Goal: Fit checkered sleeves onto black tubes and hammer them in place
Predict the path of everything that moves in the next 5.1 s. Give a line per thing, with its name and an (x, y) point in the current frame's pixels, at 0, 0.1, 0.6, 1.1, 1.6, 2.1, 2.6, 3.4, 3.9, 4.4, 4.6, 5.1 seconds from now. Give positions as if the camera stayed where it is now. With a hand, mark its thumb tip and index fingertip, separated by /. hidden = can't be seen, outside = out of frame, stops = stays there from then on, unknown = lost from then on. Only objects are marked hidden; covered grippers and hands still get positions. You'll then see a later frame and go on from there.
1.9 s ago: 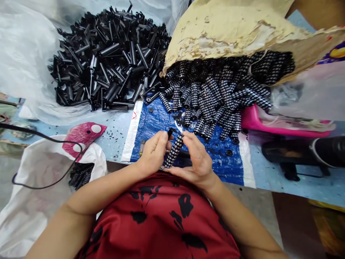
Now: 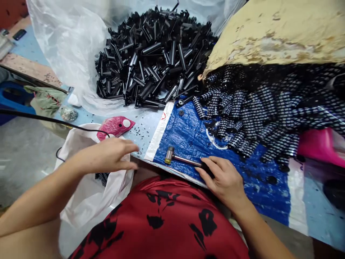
small yellow-tipped hammer: (189, 162) (191, 162) (213, 165) (213, 165) (213, 165) (213, 165) (213, 165) (210, 150) (175, 164) (189, 165) (191, 165) (219, 170)
black plastic tube: hidden hidden hidden hidden (193, 141) (206, 154) (211, 147) (169, 139) (170, 139) hidden hidden hidden
checkered sleeve: hidden hidden hidden (307, 164) (248, 166) (223, 151) (209, 162) (161, 140) (164, 139) hidden hidden hidden
left hand: (136, 161)/(135, 153) (155, 124)/(159, 119) (151, 111)/(145, 112) unknown
right hand: (200, 168)/(204, 160) (197, 166)/(201, 157) (293, 159)/(305, 154) (304, 169)/(318, 161) (273, 152)/(237, 149) (233, 167)/(235, 136) (194, 178)/(238, 157) (213, 164)/(211, 158) (188, 168)/(185, 161) (200, 169)/(203, 164) (197, 169)/(199, 162) (268, 155)/(260, 144)

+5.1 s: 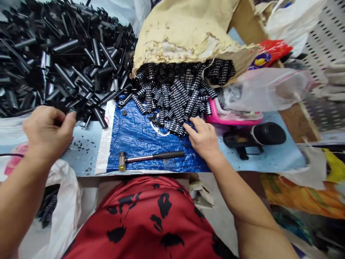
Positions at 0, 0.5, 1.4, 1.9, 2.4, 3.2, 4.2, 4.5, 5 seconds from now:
small yellow-tipped hammer: (151, 158) (151, 158) (151, 158) (151, 158) (147, 160) (126, 168) (154, 158) stops
black plastic tube: (62, 112) (122, 144) (140, 148) (138, 158) (116, 141) (119, 145) hidden hidden hidden
checkered sleeve: (190, 125) (175, 143) (148, 153) (144, 156) (111, 145) (114, 146) hidden hidden hidden
black plastic tube: hidden hidden hidden hidden hidden hidden (93, 115) (98, 134) (123, 145)
checkered sleeve: hidden hidden hidden hidden hidden hidden hidden (200, 131) (175, 145)
left hand: (75, 114)/(66, 123) (127, 137)/(115, 128) (148, 148)/(147, 155) (146, 145)/(148, 147) (122, 146)/(120, 143) (124, 152)/(113, 149) (94, 124)/(92, 119) (103, 126)/(102, 127) (130, 138)/(128, 140)
right hand: (192, 132)/(187, 125) (182, 129)/(168, 135) (145, 171)/(155, 137) (142, 167)/(148, 143) (153, 159)/(153, 154) (136, 167)/(135, 163) (187, 135)/(185, 131) (194, 131)/(198, 128) (183, 130)/(170, 135)

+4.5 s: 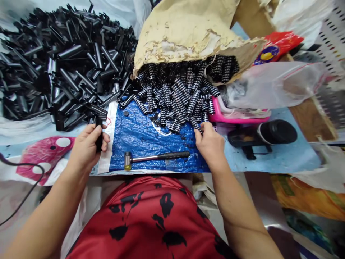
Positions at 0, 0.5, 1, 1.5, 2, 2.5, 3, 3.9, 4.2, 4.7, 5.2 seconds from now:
small yellow-tipped hammer: (156, 157) (156, 157) (156, 157) (156, 157) (156, 157) (143, 145) (113, 169) (133, 157) (128, 156) stops
black plastic tube: (99, 135) (123, 145) (140, 147) (129, 140) (132, 155) (119, 146) (120, 144) hidden hidden hidden hidden
checkered sleeve: (202, 130) (175, 144) (149, 138) (138, 155) (137, 154) (112, 149) (114, 145) hidden hidden hidden hidden
black plastic tube: hidden hidden hidden hidden hidden hidden hidden hidden (95, 120) (109, 137) (122, 148)
checkered sleeve: hidden hidden hidden hidden hidden hidden hidden (136, 108) (136, 101) (142, 141) (142, 147)
left hand: (104, 127)/(103, 128) (130, 138)/(129, 140) (152, 150)/(149, 145) (125, 138)/(136, 149) (134, 146)/(137, 146) (123, 152)/(117, 150) (123, 152)/(113, 149) (98, 121)/(103, 116) (90, 115)/(91, 117) (112, 144)/(110, 149) (125, 146)/(124, 144)
right hand: (196, 131)/(200, 127) (183, 129)/(170, 135) (155, 131)/(145, 130) (134, 173)/(140, 138) (136, 178)/(142, 139) (150, 150)/(147, 148) (130, 166)/(129, 163) (148, 149)/(149, 142) (137, 112)/(140, 109) (144, 132)/(141, 133) (146, 130)/(137, 135)

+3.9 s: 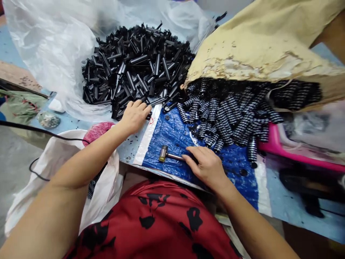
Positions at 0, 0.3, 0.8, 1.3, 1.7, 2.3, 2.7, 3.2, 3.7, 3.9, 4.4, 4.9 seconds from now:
small yellow-tipped hammer: (181, 158) (182, 156) (182, 156) (182, 156) (182, 156) (182, 156) (182, 156) (182, 156) (188, 149) (175, 145) (165, 160) (180, 162)
black plastic tube: hidden (142, 115) (150, 133) (164, 146) (180, 149) (176, 143) (171, 153) (167, 155) (158, 143) (156, 143) (160, 141) hidden
checkered sleeve: (183, 113) (184, 107) (187, 146) (189, 152) (191, 138) (180, 156) (177, 154) (173, 153) (151, 144) (151, 144) (154, 141) hidden
left hand: (145, 116)/(148, 113) (141, 110)/(140, 112) (151, 140)/(148, 143) (169, 145)/(165, 143) (191, 153)/(186, 148) (177, 142)/(176, 153) (182, 149)/(180, 148) (175, 145)/(175, 149) (158, 149)/(154, 146) (160, 149)/(153, 147) (158, 149)/(152, 144) (113, 168)/(113, 161)
right hand: (185, 155)/(186, 149) (180, 117)/(183, 114) (190, 137)/(182, 138) (195, 136)/(179, 138) (199, 135)/(183, 135) (170, 172)/(193, 142) (170, 166)/(186, 140) (166, 168)/(183, 137) (194, 159)/(191, 155) (183, 152)/(182, 150) (174, 164)/(171, 158) (180, 165)/(184, 157)

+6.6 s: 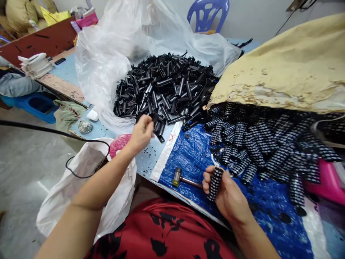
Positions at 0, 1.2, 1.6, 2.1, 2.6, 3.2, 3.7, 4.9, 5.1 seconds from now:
small yellow-tipped hammer: (195, 184) (195, 184) (195, 184) (195, 184) (195, 184) (199, 186) (191, 170) (228, 186) (228, 186)
black plastic tube: (150, 119) (188, 161) (190, 168) (200, 166) (193, 176) (174, 157) (171, 161) hidden hidden
checkered sleeve: (215, 183) (212, 180) (201, 171) (201, 179) (199, 179) (168, 159) (167, 160) hidden hidden
left hand: (156, 128)/(157, 129) (198, 165)/(193, 170) (207, 176)/(200, 175) (203, 167)/(200, 176) (206, 169)/(203, 171) (181, 164)/(179, 159) (176, 170)/(168, 164) (151, 130)/(146, 133) (159, 134)/(153, 137)
right hand: (221, 169)/(206, 169) (221, 162)/(203, 164) (197, 187)/(215, 156) (189, 196)/(217, 169) (190, 191)/(213, 169) (198, 189)/(203, 179) (197, 178)/(196, 174) (263, 176)/(262, 173) (276, 160)/(293, 158)

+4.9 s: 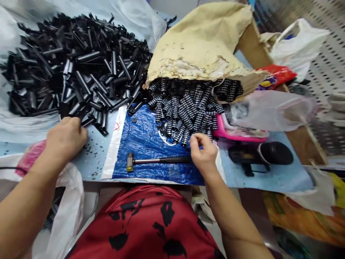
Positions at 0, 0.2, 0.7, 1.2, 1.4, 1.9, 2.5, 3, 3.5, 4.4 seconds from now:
small yellow-tipped hammer: (160, 160) (160, 160) (160, 160) (160, 160) (160, 160) (160, 160) (160, 160) (160, 160) (139, 149) (145, 166)
black plastic tube: (85, 122) (85, 122) (118, 149) (140, 147) (134, 143) (141, 147) (141, 152) (134, 156) (124, 151) (55, 199)
checkered sleeve: hidden (201, 124) (185, 141) (156, 148) (158, 148) (150, 141) (145, 151) (138, 155) (117, 153) (45, 208)
left hand: (84, 127)/(76, 133) (93, 130)/(87, 136) (127, 143)/(125, 141) (143, 147)/(141, 156) (139, 144)/(138, 149) (155, 150)/(150, 151) (146, 143)/(150, 147) (139, 149)/(139, 148) (129, 157)/(122, 155) (84, 170)/(83, 164)
right hand: (188, 138)/(189, 136) (195, 123)/(203, 119) (186, 139)/(179, 136) (163, 132)/(153, 140) (163, 132)/(151, 139) (153, 150)/(155, 127) (141, 168)/(153, 141) (141, 177)/(150, 142) (153, 154)/(151, 152) (151, 167)/(152, 162)

